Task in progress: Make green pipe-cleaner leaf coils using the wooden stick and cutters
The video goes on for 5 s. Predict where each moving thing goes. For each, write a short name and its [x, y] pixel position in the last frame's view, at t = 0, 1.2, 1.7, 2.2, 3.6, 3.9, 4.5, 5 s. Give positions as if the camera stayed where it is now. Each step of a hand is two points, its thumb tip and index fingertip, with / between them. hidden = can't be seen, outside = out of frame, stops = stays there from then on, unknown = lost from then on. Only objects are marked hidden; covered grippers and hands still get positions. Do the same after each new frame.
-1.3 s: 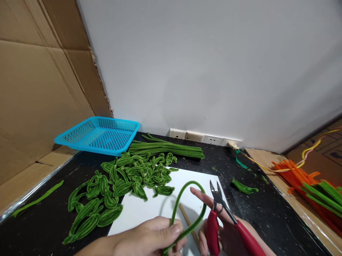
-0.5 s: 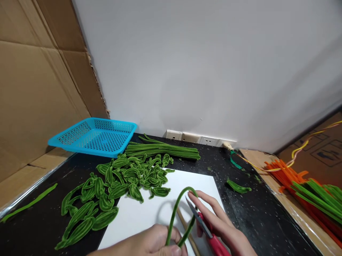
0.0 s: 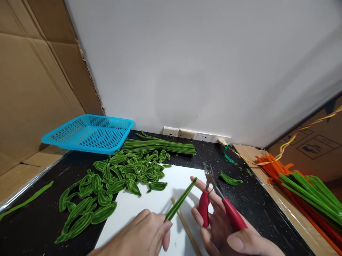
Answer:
red-handled wire cutters: hidden [218, 198] [217, 196] [216, 193] [224, 226] [226, 229] [230, 239] [228, 240]
green pipe cleaner: [182, 198] [181, 192] [176, 186] [176, 185] [188, 200] [189, 204] [190, 216] [187, 213]
left hand: [171, 220]/[160, 249] [173, 210]/[172, 192] [162, 191]/[163, 184] [162, 188]/[165, 190] [161, 189]/[163, 189] [162, 190]/[164, 193] [160, 191]/[162, 195] [157, 190]/[162, 193]

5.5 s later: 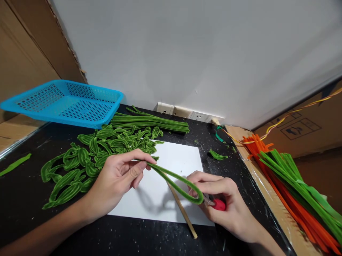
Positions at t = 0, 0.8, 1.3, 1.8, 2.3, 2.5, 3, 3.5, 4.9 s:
red-handled wire cutters: [213, 202] [211, 206] [207, 205] [205, 205] [203, 206] [203, 208] [204, 213] [206, 217] [208, 201]
green pipe cleaner: [178, 183] [176, 186] [173, 185] [172, 185] [172, 188] [173, 190] [177, 198] [180, 206] [178, 186]
left hand: [148, 162]/[154, 166] [147, 162]/[153, 167] [147, 161]/[153, 165] [146, 161]/[152, 165] [147, 161]/[153, 165] [148, 162]/[155, 167] [150, 165]/[156, 172] [151, 170]/[157, 178] [147, 163]/[153, 166]
right hand: [200, 208]/[192, 209] [197, 213]/[188, 216] [198, 211]/[189, 214] [201, 210]/[192, 214] [200, 209]/[189, 214] [196, 207]/[190, 215] [193, 214]/[190, 223] [191, 214]/[190, 229] [193, 195]/[186, 202]

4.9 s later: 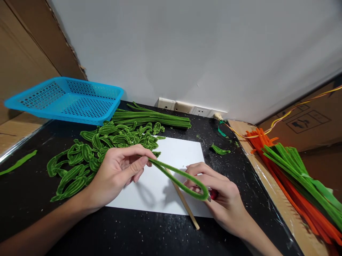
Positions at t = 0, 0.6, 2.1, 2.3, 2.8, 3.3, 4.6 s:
red-handled wire cutters: [211, 193] [210, 194] [209, 200] [209, 202] [212, 203] hidden hidden
green pipe cleaner: [180, 179] [180, 180] [183, 185] [182, 187] [186, 190] [186, 189] [185, 196]
left hand: [149, 157]/[155, 160] [150, 159]/[158, 161] [152, 163]/[160, 164] [152, 163]/[159, 165] [154, 166]/[161, 167] [154, 168]/[161, 168] [159, 170]/[161, 169]
right hand: [195, 188]/[188, 194] [192, 190]/[188, 197] [187, 199]/[190, 211] [184, 206]/[186, 215] [184, 204]/[198, 218] [184, 199]/[208, 215] [187, 204]/[211, 216]

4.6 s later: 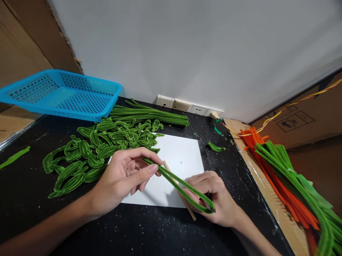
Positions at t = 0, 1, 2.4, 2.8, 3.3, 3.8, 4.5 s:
red-handled wire cutters: hidden hidden [229, 165] [230, 165] [217, 172] [221, 179] [214, 178]
green pipe cleaner: [185, 189] [185, 183] [172, 166] [162, 159] [166, 169] [174, 189] [172, 188]
left hand: [160, 166]/[162, 165] [164, 167]/[165, 168] [169, 173]/[164, 175] [169, 168]/[162, 162] [169, 170]/[163, 180] [176, 185]/[165, 202] [175, 186]/[160, 203]
right hand: [186, 197]/[208, 207] [185, 186]/[207, 202] [218, 150]/[219, 171] [217, 151]/[215, 172] [201, 161]/[205, 179] [202, 168]/[200, 170] [200, 169]/[197, 173]

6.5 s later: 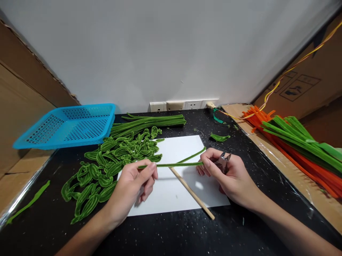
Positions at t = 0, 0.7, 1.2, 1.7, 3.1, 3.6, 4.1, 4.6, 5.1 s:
red-handled wire cutters: [222, 163] [221, 163] [224, 162] [210, 183] [214, 173] [213, 171] [213, 171] [212, 178] [216, 173]
green pipe cleaner: [172, 165] [169, 166] [193, 177] [187, 191] [168, 168] [181, 182] [178, 177] [181, 175] [182, 173]
left hand: [157, 161]/[155, 179] [157, 161]/[154, 180] [181, 190]/[185, 207] [192, 204]/[195, 216] [168, 171]/[176, 179] [173, 176]/[182, 187] [171, 175]/[180, 170] [176, 176]/[183, 176] [178, 183]/[174, 167]
right hand: [203, 159]/[206, 170] [197, 164]/[197, 165] [201, 167]/[200, 166] [186, 182]/[181, 181] [193, 170]/[188, 146] [193, 172]/[183, 166] [186, 179]/[185, 173] [186, 182]/[181, 170] [187, 176]/[184, 168]

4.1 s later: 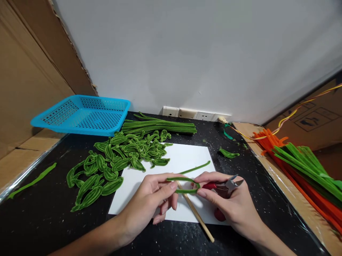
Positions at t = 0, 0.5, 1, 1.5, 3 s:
red-handled wire cutters: [226, 187] [224, 194] [229, 190] [226, 190] [229, 186]
left hand: [181, 182]/[187, 179] [185, 184]/[191, 186] [187, 192]/[181, 175] [185, 190]/[177, 179] [185, 185]/[180, 183]
right hand: [195, 189]/[194, 183] [194, 192]/[191, 179] [197, 186]/[195, 178] [196, 188]/[191, 180] [198, 181]/[197, 179]

